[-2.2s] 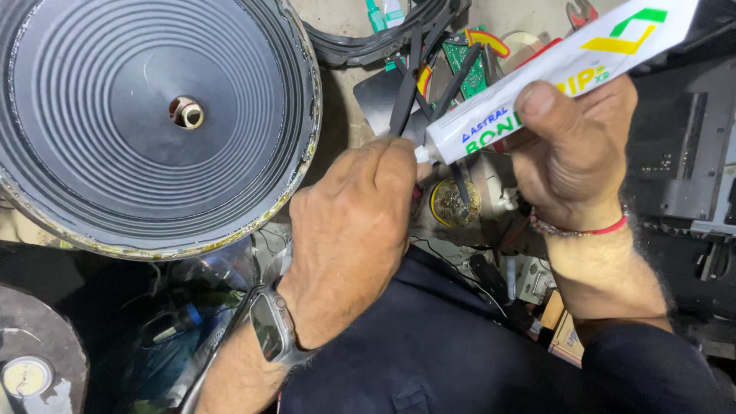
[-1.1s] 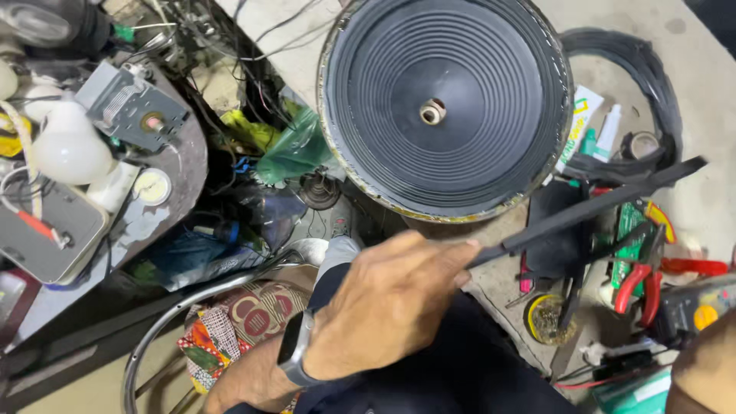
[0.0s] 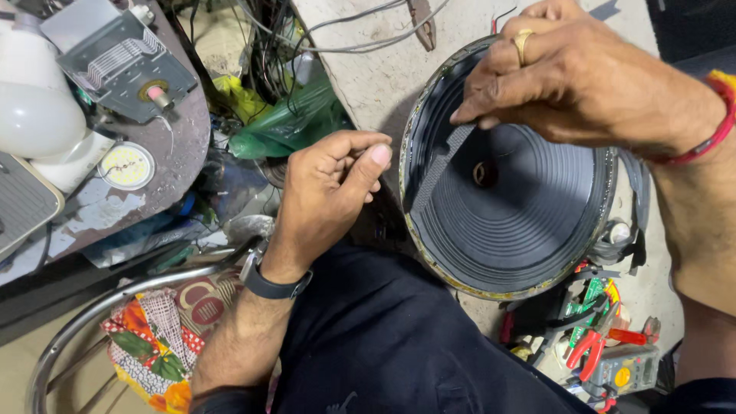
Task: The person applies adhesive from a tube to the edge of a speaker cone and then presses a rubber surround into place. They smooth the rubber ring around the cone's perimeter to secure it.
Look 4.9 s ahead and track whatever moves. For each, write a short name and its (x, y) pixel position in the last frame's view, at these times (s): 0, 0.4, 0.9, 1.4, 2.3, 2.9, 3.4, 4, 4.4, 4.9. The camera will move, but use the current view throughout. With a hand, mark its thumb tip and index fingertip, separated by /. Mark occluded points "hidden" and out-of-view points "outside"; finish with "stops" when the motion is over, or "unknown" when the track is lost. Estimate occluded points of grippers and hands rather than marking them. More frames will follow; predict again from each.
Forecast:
black rubber gasket strip: (458, 136) (435, 115) (420, 129) (420, 126) (421, 120) (417, 116) (448, 71) (452, 74) (455, 70) (460, 70)
left hand: (386, 149)/(389, 139) (400, 159)/(394, 140) (415, 171)/(400, 146) (412, 161)/(401, 148) (408, 146)/(400, 156) (411, 144)/(406, 145) (421, 143)/(422, 97) (423, 106)/(424, 90) (420, 116)/(443, 75) (435, 106)/(446, 78)
right hand: (493, 127)/(459, 122) (473, 123)/(441, 114) (433, 131)/(415, 120) (434, 129)/(424, 109) (431, 115)/(421, 94) (427, 109)/(420, 88) (484, 75)/(482, 18) (506, 62)/(502, 36) (508, 59)/(507, 42) (498, 61)/(508, 31)

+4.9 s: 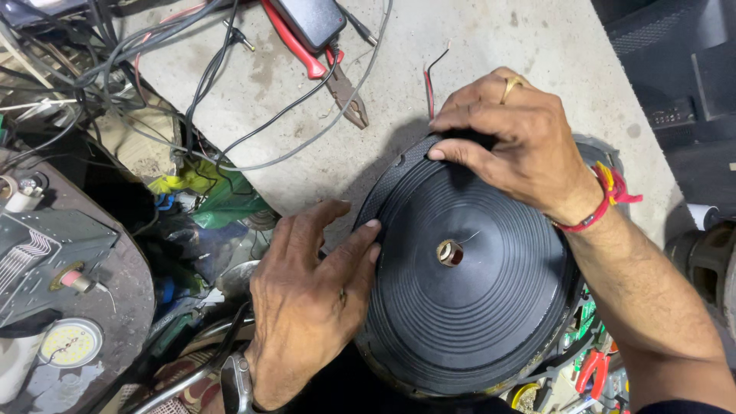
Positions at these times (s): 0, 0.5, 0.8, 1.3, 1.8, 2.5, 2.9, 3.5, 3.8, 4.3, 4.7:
black rubber gasket strip: (393, 175) (403, 179) (405, 183) (383, 195) (381, 220) (368, 246) (404, 192) (382, 217) (372, 229) stops
black rubber gasket strip: hidden hidden hidden hidden hidden hidden hidden (533, 407) (576, 402) (664, 357) (675, 357)
left hand: (371, 254)/(374, 223) (369, 244)/(372, 224) (369, 252)/(385, 223) (372, 233)/(360, 227) (370, 228)/(353, 251) (361, 348)/(335, 250) (367, 335)/(351, 242) unknown
right hand: (434, 159)/(438, 126) (484, 126)/(479, 105) (440, 169)/(435, 139) (421, 160)/(423, 147) (442, 161)/(435, 127) (386, 322)/(403, 220) (605, 333)/(627, 245) (556, 380)/(546, 355) (578, 392)/(572, 369) (641, 357)/(661, 345) (642, 354)/(663, 325)

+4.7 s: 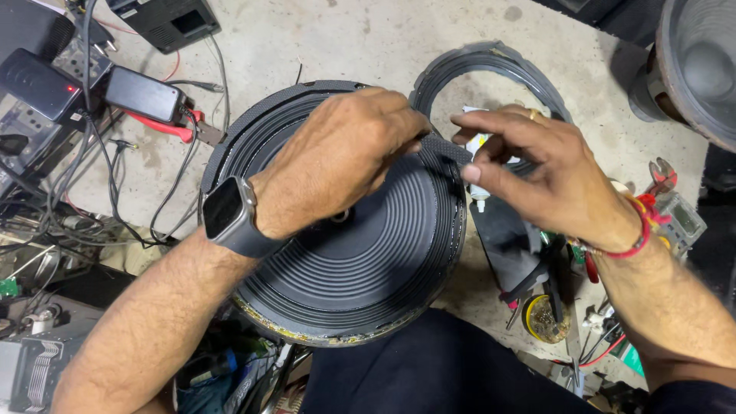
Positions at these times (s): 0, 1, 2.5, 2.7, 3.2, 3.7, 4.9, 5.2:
black rubber gasket strip: (454, 152) (416, 103) (387, 103) (380, 100) (373, 99) (365, 95) (353, 97) (328, 97)
left hand: (408, 141)/(417, 127) (354, 83)/(343, 87) (351, 88)/(330, 102) (352, 88)/(335, 101) (353, 92)/(341, 98) (355, 83)/(334, 95) (269, 105)/(259, 121) (255, 111)/(254, 117)
right hand: (472, 170)/(466, 132) (428, 111)/(416, 99) (396, 112)/(395, 98) (386, 106)/(385, 100) (388, 107)/(379, 103) (377, 104)/(366, 97) (376, 102)/(371, 90) (345, 101)/(336, 91)

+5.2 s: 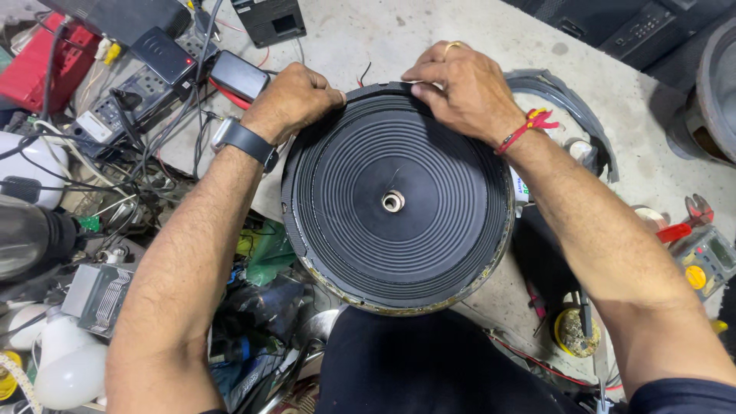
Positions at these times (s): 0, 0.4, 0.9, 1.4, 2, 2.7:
black rubber gasket strip: (408, 87) (376, 87) (375, 89) (440, 96) (464, 95) (436, 94)
left hand: (341, 98)/(337, 104) (329, 98)/(351, 80) (358, 88)/(352, 79) (392, 91)/(388, 96) (388, 100)/(420, 95) (359, 99)/(390, 86)
right hand: (419, 95)/(413, 86) (398, 94)/(377, 88) (389, 93)/(382, 68) (460, 88)/(454, 83) (480, 131)/(476, 123) (455, 112)/(457, 126)

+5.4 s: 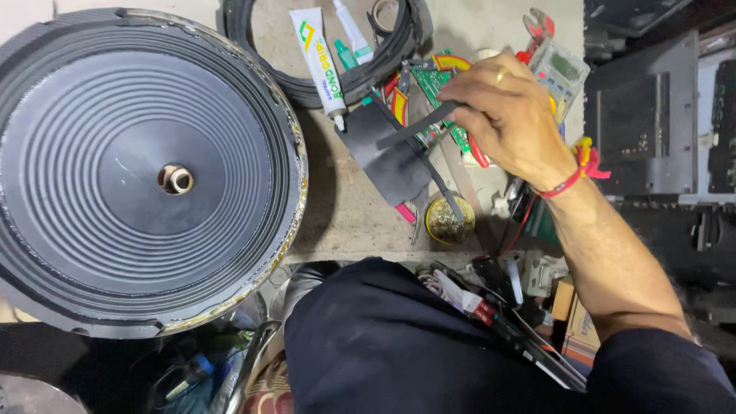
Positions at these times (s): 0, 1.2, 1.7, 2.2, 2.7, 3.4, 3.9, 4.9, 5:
black rubber gasket strip: (443, 113) (388, 64) (159, 52) (66, 20) (8, 44) outside (79, 27) (37, 70) (44, 75)
left hand: (36, 333)/(36, 308) (103, 304)/(82, 289) outside outside outside outside (96, 25)/(108, 49) (105, 43)/(88, 75) (111, 46)/(91, 77)
right hand: (457, 116)/(449, 96) (478, 63)/(470, 35) (253, 49)/(224, 35) (185, 40)/(162, 28) (186, 50)/(170, 34) (177, 36)/(154, 8) (157, 42)/(147, 20) (132, 50)/(137, 33) (137, 52)/(142, 35)

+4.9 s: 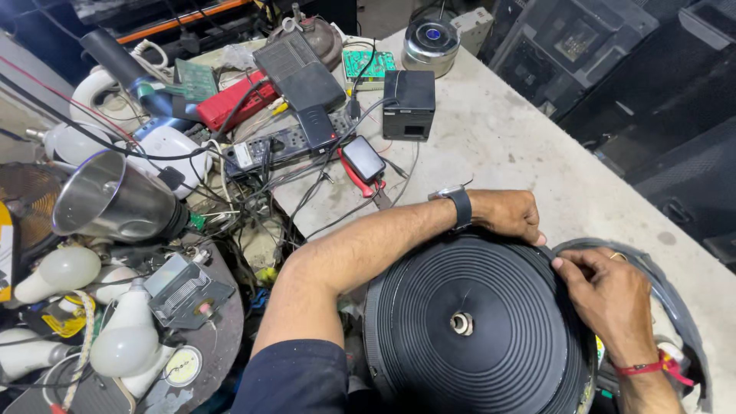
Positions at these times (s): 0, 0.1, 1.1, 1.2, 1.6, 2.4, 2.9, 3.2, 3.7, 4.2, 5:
black rubber gasket strip: (550, 255) (550, 257) (548, 236) (545, 234) (522, 217) (508, 219) (508, 218) (512, 225) (507, 223) (532, 241) (516, 234)
left hand: (542, 242)/(512, 241) (543, 245)/(514, 243) (458, 213)/(447, 226) (451, 211)/(442, 222) (454, 207)/(443, 215) (476, 209)/(469, 212) (477, 209)/(470, 215) (504, 212)/(484, 217) (502, 216)/(482, 224) (508, 219)/(486, 228) (492, 217)/(472, 226)
right hand: (559, 262)/(566, 256) (560, 265)/(566, 258) (630, 304)/(638, 286) (623, 294)/(627, 274) (539, 226)/(531, 206) (518, 231)/(515, 221) (519, 226)/(516, 228) (517, 226)/(515, 236) (520, 225)/(518, 238) (558, 262)/(557, 249) (543, 251)/(540, 255)

